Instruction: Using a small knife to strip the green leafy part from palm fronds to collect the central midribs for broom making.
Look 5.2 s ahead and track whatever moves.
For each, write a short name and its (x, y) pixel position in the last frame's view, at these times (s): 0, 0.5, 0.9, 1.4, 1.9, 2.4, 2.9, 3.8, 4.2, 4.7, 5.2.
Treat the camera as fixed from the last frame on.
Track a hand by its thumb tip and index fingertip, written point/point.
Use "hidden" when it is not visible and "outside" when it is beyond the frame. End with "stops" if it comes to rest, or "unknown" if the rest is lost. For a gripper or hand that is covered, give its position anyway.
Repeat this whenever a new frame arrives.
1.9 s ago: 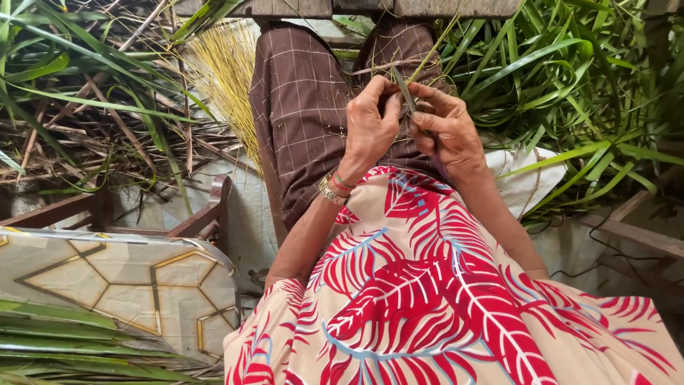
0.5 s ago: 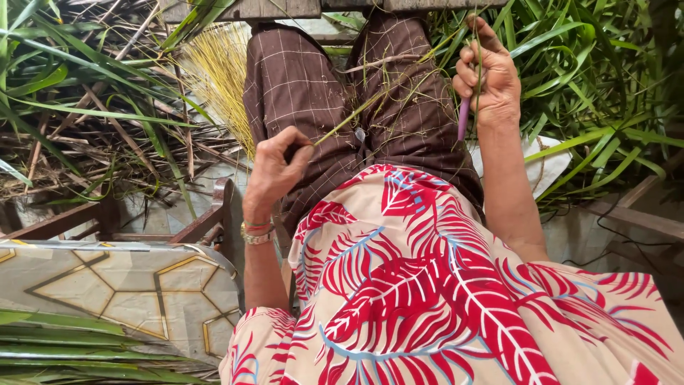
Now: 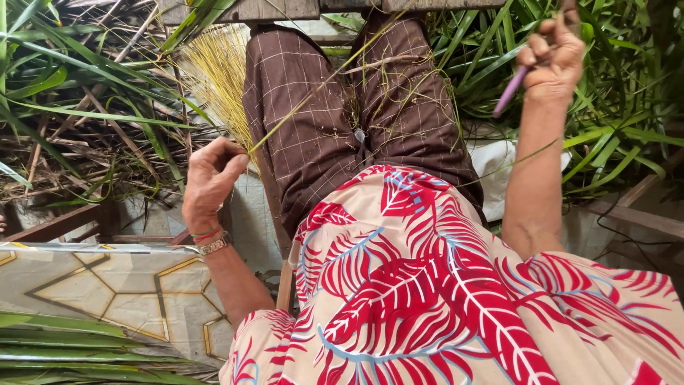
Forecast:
small knife with purple handle: (533, 59) (393, 120) (391, 114) (424, 86) (423, 89) (434, 84) (429, 83) (410, 109) (445, 91) (467, 73) (507, 67)
thin yellow palm midrib: (326, 80) (392, 47) (403, 45) (399, 64) (396, 68) (393, 78) (391, 81) (420, 66) (419, 75) (395, 91) (355, 107)
left hand: (248, 156)/(249, 160) (362, 83)/(361, 83) (364, 87)/(365, 91) (357, 114)/(354, 119) (347, 125)/(344, 132) (335, 140)/(331, 144) (336, 145)/(333, 151) (358, 123)/(356, 128) (344, 140)/(340, 146) (313, 154)/(307, 160) (300, 151)/(297, 156)
right hand: (556, 15)/(564, 5) (383, 116)/(375, 80) (383, 108)/(379, 79) (417, 74)/(416, 43) (416, 72)/(414, 45) (428, 57)/(426, 31) (422, 55)/(420, 30) (403, 102)/(400, 80) (442, 65)/(439, 51) (471, 40)/(465, 28) (505, 30)/(508, 19)

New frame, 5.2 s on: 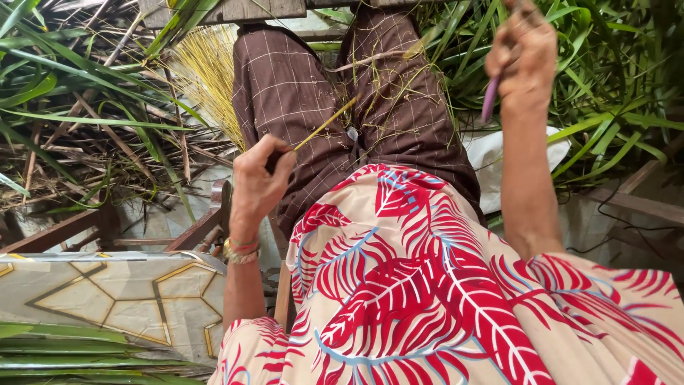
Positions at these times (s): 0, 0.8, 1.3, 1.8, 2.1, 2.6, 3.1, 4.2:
small knife with purple handle: (502, 59) (395, 120) (437, 82) (438, 80) (480, 57) (549, 47) (380, 123) (382, 132)
thin yellow palm midrib: (347, 106) (403, 83) (408, 86) (408, 87) (398, 98) (354, 94) (401, 86) (397, 79)
left hand: (293, 153)/(289, 158) (355, 131)/(352, 139) (338, 154)/(335, 160) (335, 160)/(332, 166) (316, 171)/(314, 177) (294, 169)/(292, 174) (347, 140)/(349, 140) (355, 132)/(357, 135)
right hand: (500, 20)/(502, 9) (385, 114)/(377, 101) (428, 72)/(430, 64) (429, 71)/(429, 62) (478, 24)/(471, 20) outside/(564, 9) (374, 120)/(372, 102) (377, 133)/(369, 110)

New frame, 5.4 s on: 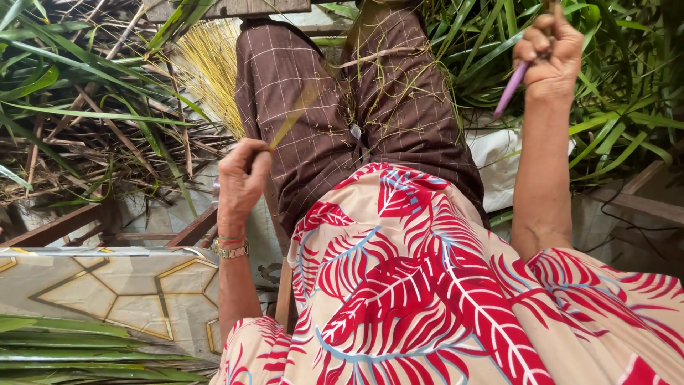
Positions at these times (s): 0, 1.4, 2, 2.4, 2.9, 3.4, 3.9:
small knife with purple handle: (530, 56) (403, 112) (465, 74) (450, 87) (420, 104) (479, 74) (428, 96)
thin yellow palm midrib: (294, 115) (417, 72) (414, 90) (395, 78) (408, 91) (387, 93) (395, 105)
left hand: (264, 153)/(269, 154) (376, 107)/(374, 113) (381, 125)/(379, 132) (368, 109)/(367, 114) (382, 122)/(380, 127) (359, 135)/(360, 145) (367, 143)/(366, 153)
right hand: (554, 5)/(551, 11) (394, 108)/(387, 91) (458, 47)/(454, 35) (441, 73)/(438, 55) (414, 95)/(407, 85) (468, 62)/(467, 54) (418, 80)/(411, 77)

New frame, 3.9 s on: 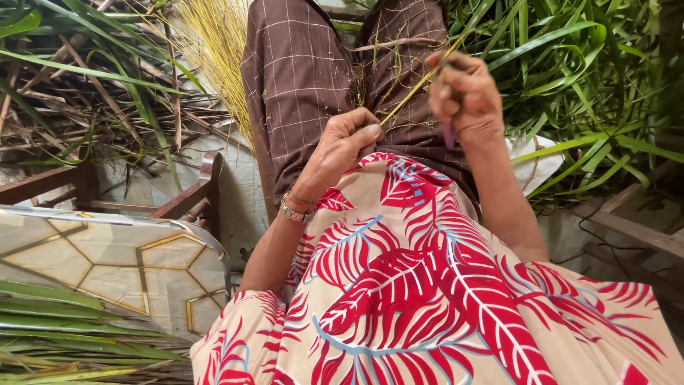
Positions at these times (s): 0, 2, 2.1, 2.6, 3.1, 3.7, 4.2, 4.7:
small knife with purple handle: (446, 88) (449, 68) (450, 70) (442, 75) (359, 83) (352, 82) (353, 85) (358, 90)
green palm leaflet: hidden hidden hidden outside (299, 8) (297, 23) (312, 25) (312, 31)
left hand: (378, 128)/(377, 139) (210, 2)/(215, 12) (212, 6)/outside outside/(265, 17) (294, 30)/(295, 33) (303, 35)/(303, 34) (308, 36)/(310, 43) (309, 42)/(308, 47)
right hand: (438, 69)/(432, 65) (440, 55)/(450, 54) (441, 55)/(450, 54) (429, 61)/(436, 57) (347, 77)/(344, 68) (339, 77)/(337, 65) (342, 79)/(341, 74) (347, 84)/(347, 77)

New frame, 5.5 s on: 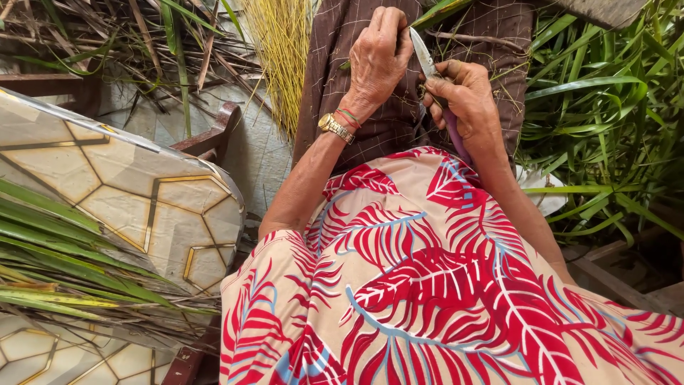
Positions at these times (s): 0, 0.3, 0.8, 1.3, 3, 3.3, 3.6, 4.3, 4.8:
small knife with purple handle: (437, 90) (449, 78) (448, 103) (448, 105) hidden (680, 173) (529, 125) (621, 126) (529, 125)
green palm leaflet: (440, 12) (488, 23) (471, 20) (465, 22) (574, 38) (466, 2) (622, 69) (583, 28) (581, 55)
left hand: (402, 29)/(399, 32) (425, 53)/(421, 55) (416, 43)/(414, 46) (416, 44)/(414, 47) (384, 40)/(381, 44) (424, 28)/(423, 32) (552, 93)/(554, 91) (542, 57)/(557, 52) (527, 81)/(521, 88)
right hand: (427, 81)/(433, 76) (438, 66)/(437, 66) (439, 92)/(442, 91) (438, 97)/(442, 92) unknown

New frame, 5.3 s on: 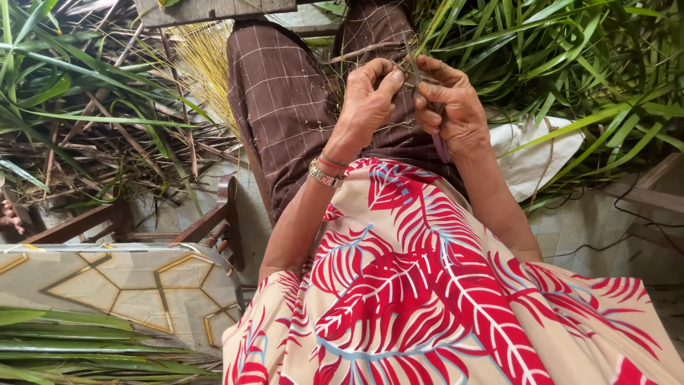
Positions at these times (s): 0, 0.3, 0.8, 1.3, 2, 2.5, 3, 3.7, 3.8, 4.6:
small knife with purple handle: (425, 102) (451, 81) (487, 63) (526, 46) (587, 41) (403, 108) (396, 110) (458, 73) (468, 69) (545, 37)
green palm leaflet: (430, 37) (432, 41) (422, 56) (404, 66) (334, 59) (402, 26) (401, 34) (406, 51) (403, 56) (328, 76)
left hand: (400, 71)/(397, 83) (394, 89)/(390, 101) (342, 133)/(337, 142) (287, 146)/(280, 154) (260, 141)/(259, 147) (374, 72)/(372, 74) (364, 69)/(366, 73) (351, 102)/(354, 106) (345, 108)/(344, 112) (245, 130)/(244, 136)
right hand: (419, 88)/(417, 64) (444, 54)/(451, 25) (493, 21)/(502, 10) (539, 3)/(542, 9) outside (391, 102)/(382, 67) (387, 90)/(381, 63) (459, 29)/(468, 16) (474, 22)/(481, 22) outside/(576, 16)

